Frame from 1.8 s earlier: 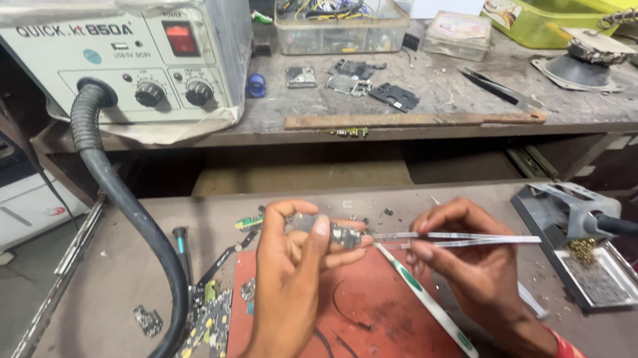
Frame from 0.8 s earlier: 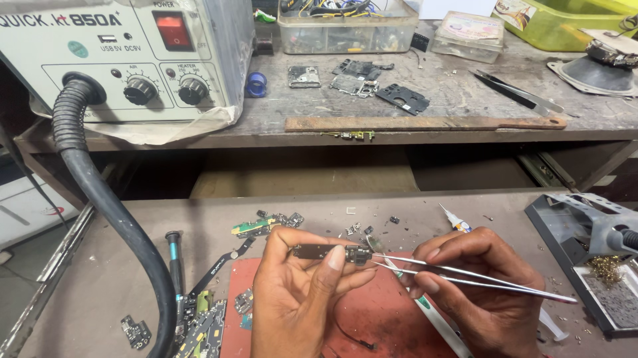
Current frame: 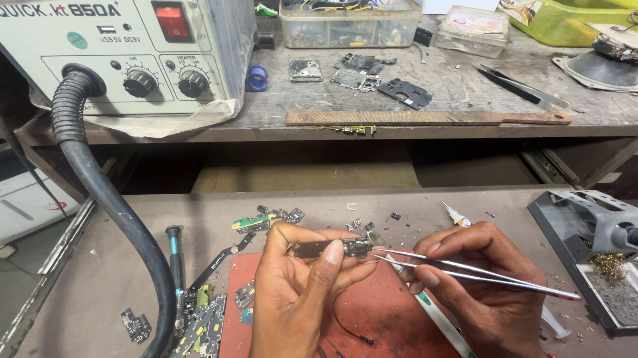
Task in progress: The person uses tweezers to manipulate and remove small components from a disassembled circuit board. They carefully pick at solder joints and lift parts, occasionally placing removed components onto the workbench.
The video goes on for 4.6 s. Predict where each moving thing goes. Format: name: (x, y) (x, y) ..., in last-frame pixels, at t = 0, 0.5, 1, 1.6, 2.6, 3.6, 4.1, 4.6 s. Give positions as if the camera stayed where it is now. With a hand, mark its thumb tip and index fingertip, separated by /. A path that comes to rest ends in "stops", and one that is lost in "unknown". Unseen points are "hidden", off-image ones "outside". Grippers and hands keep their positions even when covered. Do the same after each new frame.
long silver tweezers: (473, 273) (473, 275) (471, 276) (484, 277) (474, 284) (473, 270) (478, 263) (481, 263)
left hand: (334, 246)/(323, 241) (338, 248)/(326, 245) (337, 248)/(325, 245) (335, 249)/(331, 250) (334, 248)/(329, 251) (332, 245)/(328, 246) (334, 244)/(326, 249) (335, 250)/(333, 227)
right hand: (424, 268)/(437, 254) (424, 270)/(436, 257) (424, 269)/(435, 261) (432, 267)/(446, 251) (422, 272)/(433, 262) (428, 270)/(435, 264) (439, 258)/(448, 255) (436, 259)/(446, 249)

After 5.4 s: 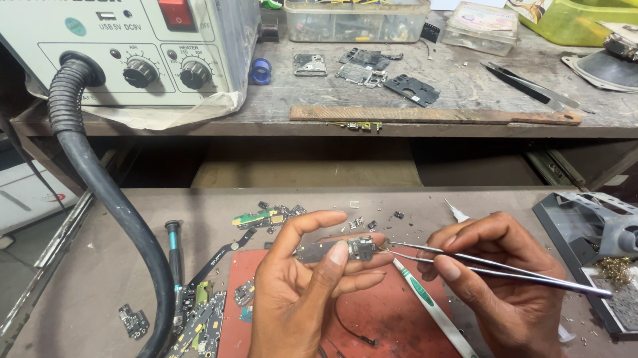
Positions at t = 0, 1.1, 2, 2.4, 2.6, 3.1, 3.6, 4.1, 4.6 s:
small dark elongated circuit board: (335, 251) (342, 255) (351, 253) (355, 256) (357, 261) (355, 263) (354, 264) (357, 266) (360, 269)
long silver tweezers: (495, 270) (487, 285) (487, 279) (495, 273) (495, 276) (492, 283) (478, 299) (468, 298) (465, 301)
left hand: (339, 243)/(343, 217) (347, 250)/(359, 235) (359, 259)/(375, 239) (357, 253)/(374, 246) (354, 253)/(379, 260) (350, 252)/(377, 269) (359, 257)/(379, 263) (368, 266)/(380, 262) (376, 275)/(375, 267)
right hand: (446, 260)/(453, 248) (433, 278)/(441, 260) (438, 269)/(447, 257) (446, 262)/(456, 247) (445, 267)/(457, 249) (440, 275)/(451, 255) (428, 281)/(448, 262) (427, 284)/(445, 265) (419, 283)/(437, 267)

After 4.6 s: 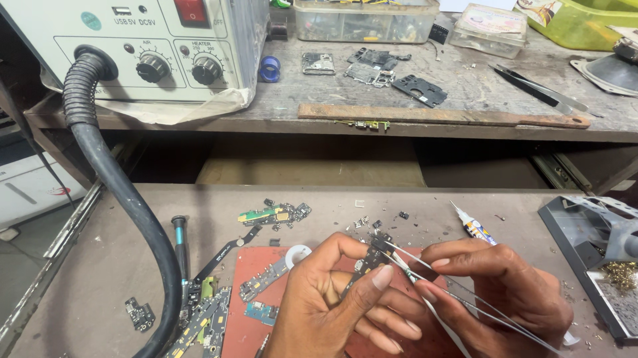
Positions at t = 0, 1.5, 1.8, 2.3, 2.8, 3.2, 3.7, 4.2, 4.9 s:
long silver tweezers: (470, 300) (474, 302) (467, 302) (457, 305) (460, 306) (464, 307) (477, 295) stops
left hand: (380, 273)/(380, 265) (367, 260)/(372, 259) (369, 264)/(369, 258) (367, 260)/(374, 262) (365, 258)/(376, 262) (365, 257)/(377, 263) (365, 261)/(378, 263) (365, 263)/(382, 264) (369, 267)/(382, 260)
right hand: (423, 282)/(443, 266) (425, 281)/(444, 265) (420, 281)/(435, 266) (418, 286)/(424, 268) (418, 284)/(428, 270) (421, 282)/(426, 268) (430, 269)/(438, 258) stops

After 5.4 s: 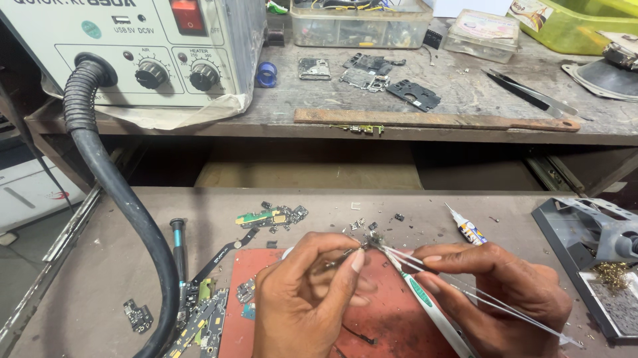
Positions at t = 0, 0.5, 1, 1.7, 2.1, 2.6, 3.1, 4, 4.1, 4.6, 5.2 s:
small dark elongated circuit board: (342, 261) (341, 261) (344, 263) (344, 264) (348, 263) (353, 265) (355, 265) (342, 266) stops
long silver tweezers: (475, 295) (474, 297) (475, 298) (476, 292) (470, 286) (472, 282) (478, 279) (477, 280) (474, 283) (475, 292) (483, 297)
small black square cover: hidden hidden hidden (373, 251) (376, 251) (380, 254) (378, 234) hidden hidden hidden (349, 318)
left hand: (357, 258)/(358, 240) (352, 262)/(351, 247) (352, 264)/(354, 251) (361, 270)/(358, 258) (363, 274)/(361, 258) (363, 278)/(366, 262) (365, 277)/(365, 264) (352, 264)/(350, 251) stops
right hand: (429, 272)/(435, 261) (426, 276)/(432, 266) (420, 276)/(430, 262) (425, 276)/(433, 263) (421, 273)/(427, 259) (421, 271)/(429, 255) (428, 264)/(434, 249) (434, 268)/(445, 245) (430, 274)/(440, 252) (426, 280)/(436, 258) (433, 280)/(443, 260)

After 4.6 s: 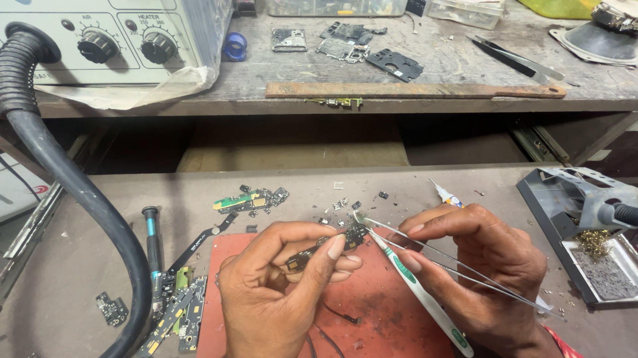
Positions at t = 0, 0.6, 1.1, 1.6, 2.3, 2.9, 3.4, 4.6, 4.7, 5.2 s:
small dark elongated circuit board: (325, 250) (324, 252) (327, 245) (324, 238) (325, 239) (330, 241) (335, 241) (341, 243) stops
long silver tweezers: (458, 266) (465, 271) (464, 278) (463, 277) (463, 277) (457, 280) stops
left hand: (333, 242)/(332, 234) (332, 244)/(332, 233) (341, 253)/(338, 238) (338, 251)/(314, 206) (338, 252)/(308, 202) (342, 256)/(311, 204) (339, 262)/(320, 205) (325, 251)/(329, 215) (326, 251)/(330, 217) (326, 246)/(342, 230)
right hand: (409, 257)/(418, 234) (416, 257)/(425, 236) (412, 263)/(421, 245) (410, 262)/(419, 244) (408, 261)/(414, 244) (405, 267)/(407, 250) (401, 269)/(406, 252) (403, 267)/(408, 249) (404, 267)/(410, 250) (405, 266)/(411, 243)

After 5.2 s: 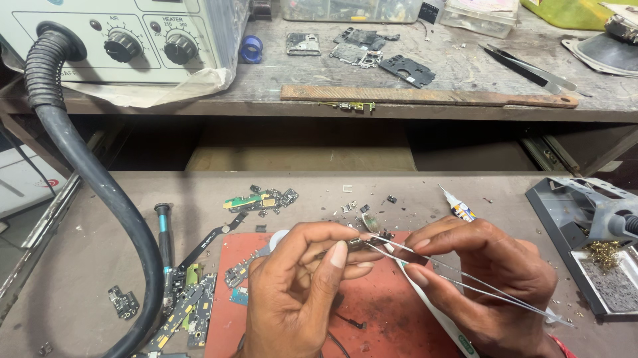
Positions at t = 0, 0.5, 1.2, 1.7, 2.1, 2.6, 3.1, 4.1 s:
small dark elongated circuit board: (353, 246) (353, 247) (357, 248) (356, 248) (358, 248) (361, 242) (357, 234) (353, 231)
left hand: (338, 246)/(354, 231) (345, 254)/(349, 231) (343, 260)/(337, 226) (343, 258)/(338, 227) (343, 257)/(337, 222) (337, 250)/(341, 219) (334, 248)/(330, 210) (335, 247)/(326, 209)
right hand: (415, 269)/(422, 246) (415, 269)/(419, 249) (411, 273)/(420, 254) (413, 273)/(420, 255) (412, 274)/(417, 258) (408, 270)/(417, 252) stops

